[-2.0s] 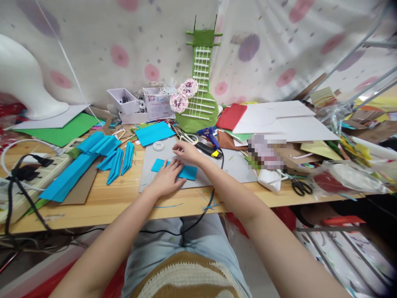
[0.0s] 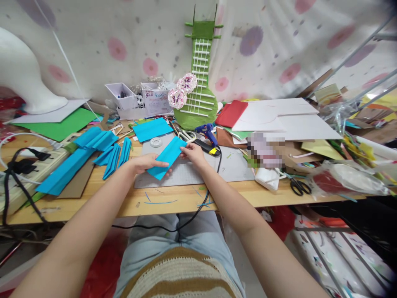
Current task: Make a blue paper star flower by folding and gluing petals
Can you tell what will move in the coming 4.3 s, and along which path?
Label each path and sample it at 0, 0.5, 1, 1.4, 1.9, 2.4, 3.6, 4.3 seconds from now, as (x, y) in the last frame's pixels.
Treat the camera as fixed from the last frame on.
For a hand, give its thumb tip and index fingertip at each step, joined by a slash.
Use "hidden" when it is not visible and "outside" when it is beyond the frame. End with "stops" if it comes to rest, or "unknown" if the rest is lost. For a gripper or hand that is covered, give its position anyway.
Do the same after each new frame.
blue paper sheet: (167, 157) (165, 164) (156, 163) (151, 161) (150, 161) (148, 162) (151, 164) (154, 164)
white-handled scissors: (187, 136) (187, 136) (182, 137) (191, 139) (187, 152) (185, 153) (189, 153) (189, 152)
left hand: (171, 164)/(172, 165) (177, 151)/(176, 154) (170, 151)/(167, 153) (164, 151)/(161, 152) (162, 149)/(159, 150) (161, 150)/(159, 150) (164, 150)/(163, 151) (166, 150)/(165, 152)
right hand: (179, 148)/(182, 149) (175, 152)/(181, 153) (183, 139)/(187, 133) (191, 142)/(194, 144) (183, 155)/(186, 161) (181, 155)/(183, 163) (188, 161)/(190, 160) (183, 157)/(189, 158)

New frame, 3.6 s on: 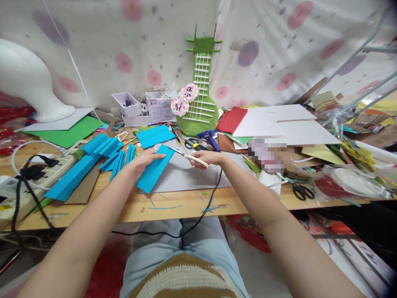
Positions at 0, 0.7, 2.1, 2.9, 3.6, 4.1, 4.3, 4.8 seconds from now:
blue paper sheet: (156, 169) (158, 169) (169, 163) (171, 163) (161, 159) (166, 160) (166, 162) (173, 162)
white-handled scissors: (193, 159) (193, 158) (183, 159) (181, 160) (190, 146) (188, 142) (193, 143) (193, 143)
left hand: (168, 156)/(166, 157) (170, 156)/(168, 158) (167, 148)/(166, 147) (167, 149)/(166, 147) (156, 142)/(153, 142) (178, 171)/(180, 164) (182, 173)/(184, 166) (165, 161)/(165, 149)
right hand: (192, 166)/(193, 165) (187, 163)/(192, 164) (174, 157)/(180, 164) (171, 157)/(176, 167) (184, 148)/(192, 148) (192, 139)/(192, 137) (186, 148)/(185, 148) (184, 159)/(183, 157)

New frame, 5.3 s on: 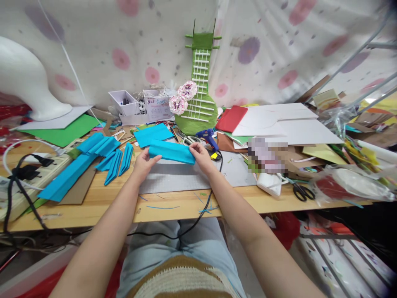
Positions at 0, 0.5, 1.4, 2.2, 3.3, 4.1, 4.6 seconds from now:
blue paper sheet: (172, 152) (169, 161) stops
left hand: (162, 157)/(158, 150) (145, 165)/(159, 157) (183, 178)/(181, 171) (179, 168)/(177, 171) (178, 168)/(174, 171) (182, 168)/(178, 168) (183, 170)/(178, 168)
right hand: (189, 148)/(190, 148) (179, 169)/(178, 169) (199, 170)/(187, 163) (185, 168)/(187, 168) stops

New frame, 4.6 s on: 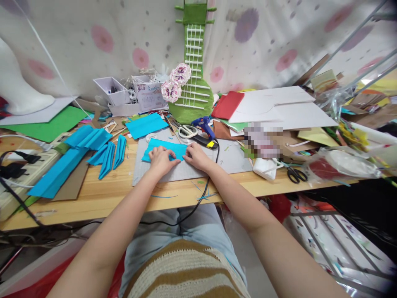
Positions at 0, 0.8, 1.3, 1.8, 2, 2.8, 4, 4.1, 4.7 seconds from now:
blue paper sheet: (166, 151) (167, 151) (165, 151) (164, 147) (166, 136) (166, 151) stops
left hand: (179, 160)/(175, 158) (172, 166)/(174, 158) (175, 167)/(175, 158) (153, 146)/(142, 139) (152, 138)/(144, 135) (162, 164)/(165, 163) (164, 157)/(162, 157) stops
right hand: (184, 157)/(186, 157) (179, 158)/(182, 149) (181, 148)/(181, 141) (179, 142)/(178, 142) (183, 141)/(185, 137) (177, 161)/(174, 163) (169, 157)/(171, 156) stops

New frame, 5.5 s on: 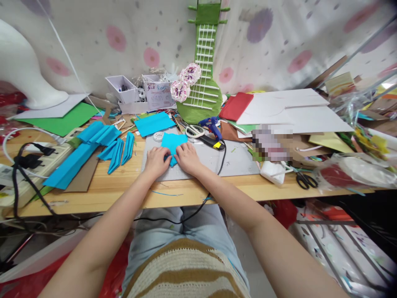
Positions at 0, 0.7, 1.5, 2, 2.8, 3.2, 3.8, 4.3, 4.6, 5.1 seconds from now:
left hand: (171, 157)/(170, 156) (172, 158)/(170, 156) (173, 157)/(170, 156) (175, 162)/(170, 156) (174, 165)/(172, 156) (174, 166)/(171, 156) (174, 165)/(169, 154) (172, 162)/(169, 151) stops
right hand: (175, 156)/(177, 153) (175, 156)/(177, 152) (175, 155)/(178, 152) (176, 156)/(178, 152) (174, 162)/(179, 145) (187, 153)/(185, 142) (172, 161)/(168, 160) (171, 161)/(168, 158) (171, 161)/(167, 158) (169, 165)/(167, 157)

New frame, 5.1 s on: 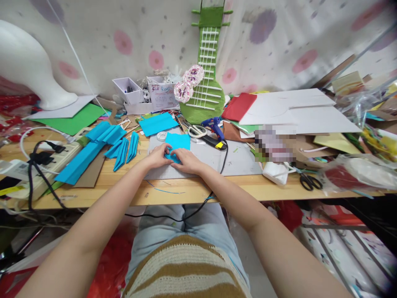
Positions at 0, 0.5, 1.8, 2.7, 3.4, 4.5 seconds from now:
blue paper sheet: (177, 146) (176, 146) (178, 148) (177, 156) (177, 154) (171, 145)
left hand: (172, 162)/(171, 149) (161, 153)/(154, 144) (167, 152)/(165, 141) (176, 155)/(168, 149) (152, 154)/(161, 152) (168, 161)/(169, 157)
right hand: (171, 164)/(170, 156) (171, 165)/(170, 152) (192, 150)/(191, 141) (187, 147)/(190, 138) (173, 141)/(164, 143) (176, 157)/(175, 158)

